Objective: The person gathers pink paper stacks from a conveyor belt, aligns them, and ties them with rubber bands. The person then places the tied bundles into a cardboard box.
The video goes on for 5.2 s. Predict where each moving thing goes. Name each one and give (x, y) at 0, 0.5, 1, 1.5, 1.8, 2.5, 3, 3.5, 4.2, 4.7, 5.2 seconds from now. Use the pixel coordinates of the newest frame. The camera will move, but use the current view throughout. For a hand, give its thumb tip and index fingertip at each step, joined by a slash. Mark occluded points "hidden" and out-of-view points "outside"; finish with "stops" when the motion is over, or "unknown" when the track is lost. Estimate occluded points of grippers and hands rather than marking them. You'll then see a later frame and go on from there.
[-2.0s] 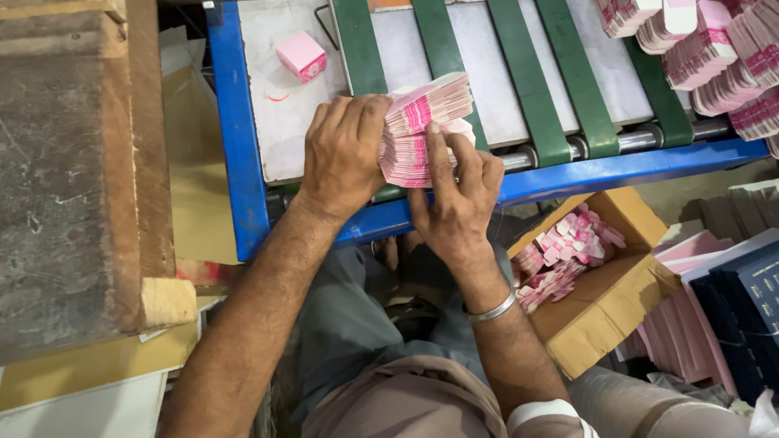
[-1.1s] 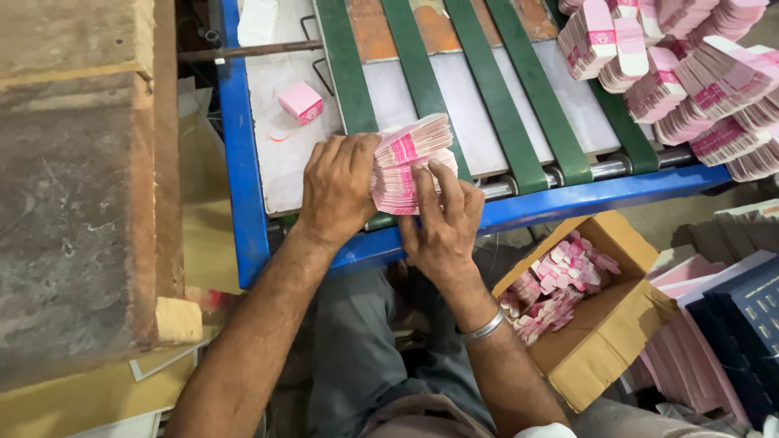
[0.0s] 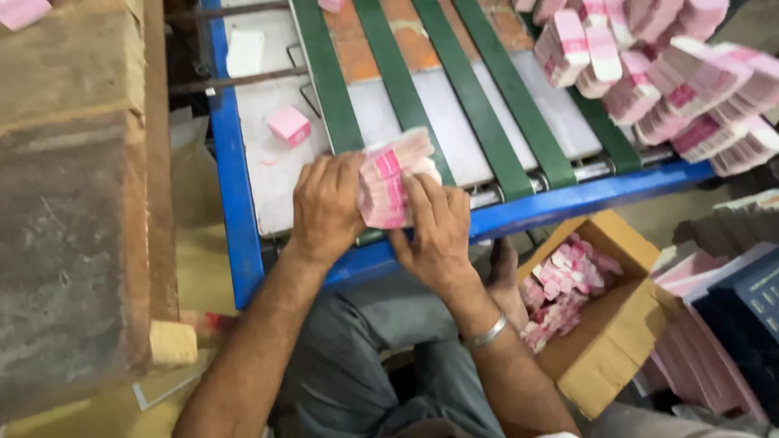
left hand: (361, 178)/(362, 147) (373, 186)/(360, 147) (371, 183)/(359, 147) (374, 186)/(357, 147) (376, 185)/(357, 146) (371, 185)/(356, 149) stops
right hand: (396, 218)/(410, 166) (393, 211)/(398, 165) (396, 215)/(394, 168) (398, 214)/(394, 168) (397, 214)/(395, 168) (396, 214)/(394, 168) (396, 216)/(397, 170) (388, 212)/(398, 166) stops

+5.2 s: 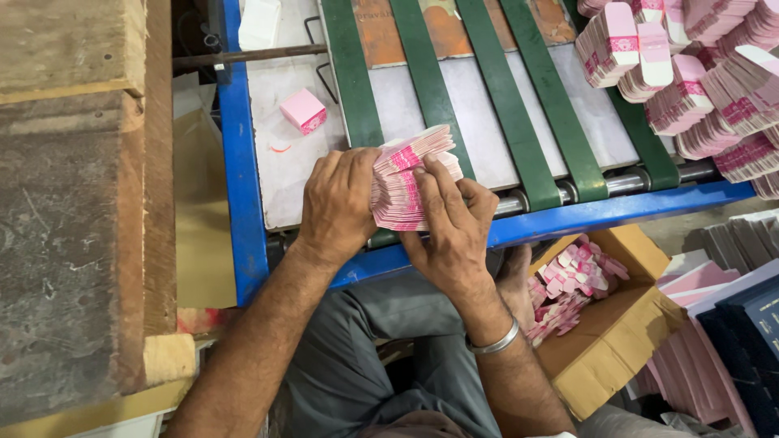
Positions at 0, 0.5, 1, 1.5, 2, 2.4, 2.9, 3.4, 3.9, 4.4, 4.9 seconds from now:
thick stack of pink paper cartons: (408, 178) (407, 177) (408, 176) (409, 177) (406, 176) (406, 176) (406, 175) (404, 178) (404, 178) (402, 177) (385, 172)
right hand: (404, 218)/(420, 170) (402, 217)/(420, 167) (402, 216)/(421, 166) (401, 219)/(421, 165) (402, 221)/(421, 158) (401, 218)/(419, 156) (403, 216)/(420, 157) (402, 217)/(420, 161) (400, 215)/(415, 156) (403, 216)/(413, 159) (393, 209)/(393, 134)

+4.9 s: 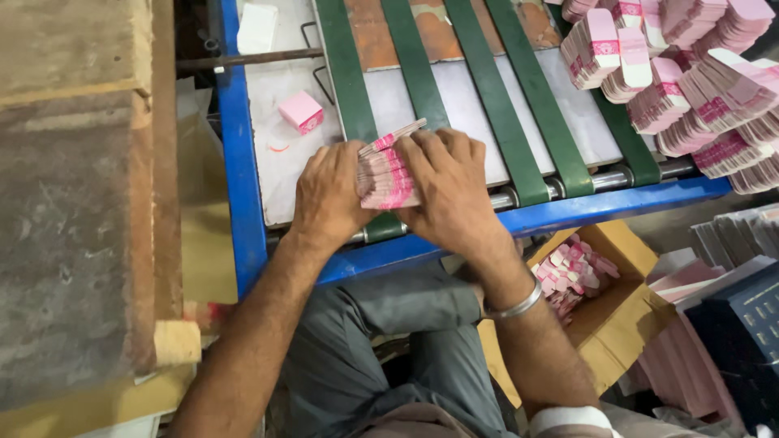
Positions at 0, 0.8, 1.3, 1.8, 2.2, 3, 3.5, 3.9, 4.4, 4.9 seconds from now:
thick stack of pink paper cartons: (389, 173) (368, 176) (365, 182) (355, 191) (370, 180) (378, 177) (374, 173) (384, 175) (384, 164) (368, 174)
thin bunch of pink paper cartons: hidden (388, 131) (399, 140) (368, 136) (434, 7) (451, 74) stops
left hand: (384, 198)/(367, 152) (366, 151)/(356, 154) (385, 145)/(359, 153) (365, 146)/(349, 136) (420, 34)/(406, 25) (495, 71)/(482, 9) (409, 212)/(415, 179) (387, 224)/(389, 122) (371, 200)/(363, 133) (377, 211)/(351, 150)
right hand: (397, 208)/(399, 137) (388, 210)/(381, 147) (387, 217)/(390, 148) (387, 221)/(392, 152) (390, 219)/(397, 153) (393, 214)/(400, 150) (394, 220)/(398, 152) (397, 213)/(404, 147) (406, 194)/(406, 137) (380, 210)/(374, 134)

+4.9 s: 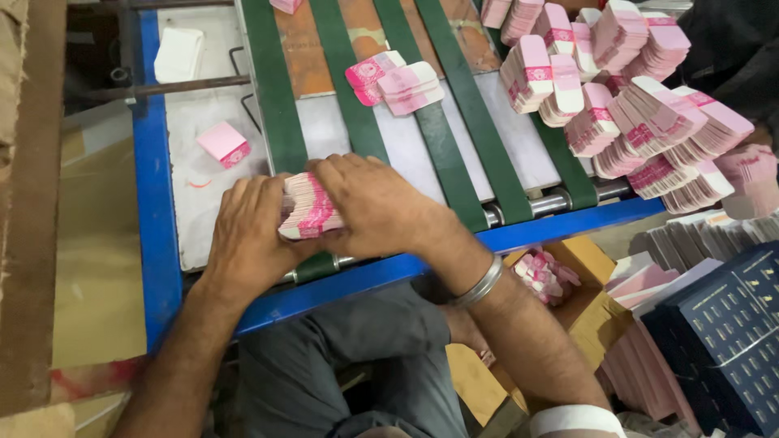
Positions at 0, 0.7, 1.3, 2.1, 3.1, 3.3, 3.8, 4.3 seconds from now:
thick stack of pink paper cartons: (310, 206) (335, 206) (336, 207) (332, 211) (342, 207) (336, 208) (333, 209) (331, 220)
left hand: (325, 241)/(291, 181) (334, 250)/(284, 167) (337, 246)/(282, 172) (346, 249)/(285, 168) (350, 245)/(319, 190) (343, 241)/(319, 188) (339, 250)/(318, 182) (321, 263)/(297, 187)
right hand: (323, 244)/(311, 165) (354, 235)/(365, 157) (364, 203)/(361, 170) (347, 238)/(358, 171) (349, 251)/(341, 153) (337, 247)/(320, 171) (335, 240)/(329, 177) (351, 235)/(359, 184)

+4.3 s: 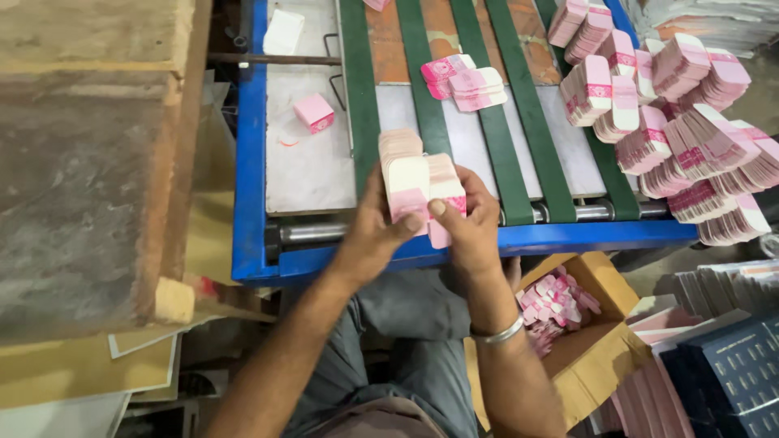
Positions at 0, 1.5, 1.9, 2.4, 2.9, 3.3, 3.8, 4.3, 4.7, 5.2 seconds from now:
thick stack of pink paper cartons: (420, 189) (300, 273) (297, 265) (332, 262) (327, 256) (322, 252) (410, 311) (410, 321) (419, 304) (388, 257)
orange rubber band: hidden hidden hidden outside (523, 15) (508, 3) (444, 264) (455, 321) (456, 319) (419, 327)
left hand: (415, 216)/(394, 159) (300, 283)/(287, 239) (293, 278)/(287, 233) (339, 255)/(312, 221) (350, 233)/(319, 209) (357, 243)/(333, 205) (366, 299)/(421, 254) (388, 316)/(410, 272) (434, 297)/(415, 273) (337, 228)/(373, 208)
right hand: (435, 203)/(442, 166) (459, 220)/(480, 194) (467, 213)/(479, 194) (536, 24)/(540, 18) (527, 22)/(534, 21) (525, 18)/(526, 22) (463, 269)/(458, 270) (476, 325)/(464, 329) (442, 389)/(427, 340) (416, 366)/(415, 343)

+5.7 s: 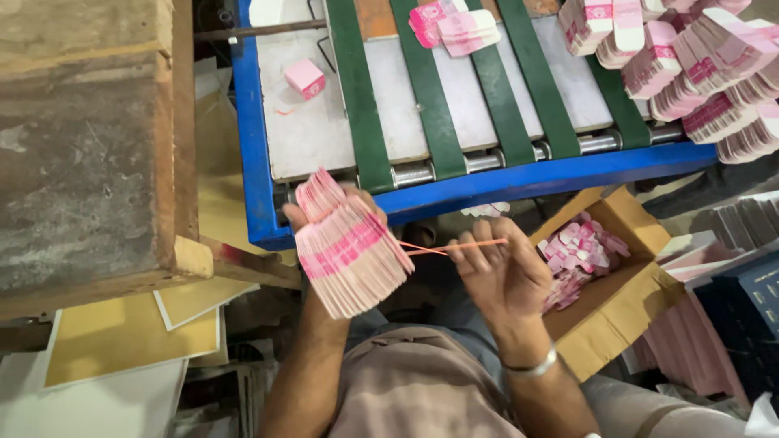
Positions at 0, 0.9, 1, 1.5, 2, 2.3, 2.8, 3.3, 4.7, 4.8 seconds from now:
thick stack of pink paper cartons: (347, 246) (396, 279) (404, 274) (385, 245) (358, 234) (323, 268) (372, 287) (402, 314) (394, 244) (394, 241)
orange rubber band: (441, 249) (437, 253) (442, 263) (419, 282) (387, 305) (403, 280) (419, 265) (430, 274) (434, 264) (434, 262)
left hand: (284, 214)/(356, 203) (394, 274)/(404, 251) (411, 264)/(403, 243) (380, 229)/(376, 217) (291, 200)/(352, 191) (259, 232)/(336, 218) (320, 253)/(378, 249) (359, 283)/(412, 275) (405, 239)/(384, 224) (414, 254)/(386, 224)
right hand: (518, 244)/(500, 248) (466, 230)/(463, 243) (468, 264)/(449, 262) (389, 354)/(384, 304) (391, 331)/(406, 331) (435, 307)/(439, 302) (475, 266)/(453, 253) (439, 242)/(449, 239) (416, 300)/(408, 273) (416, 295)/(407, 271)

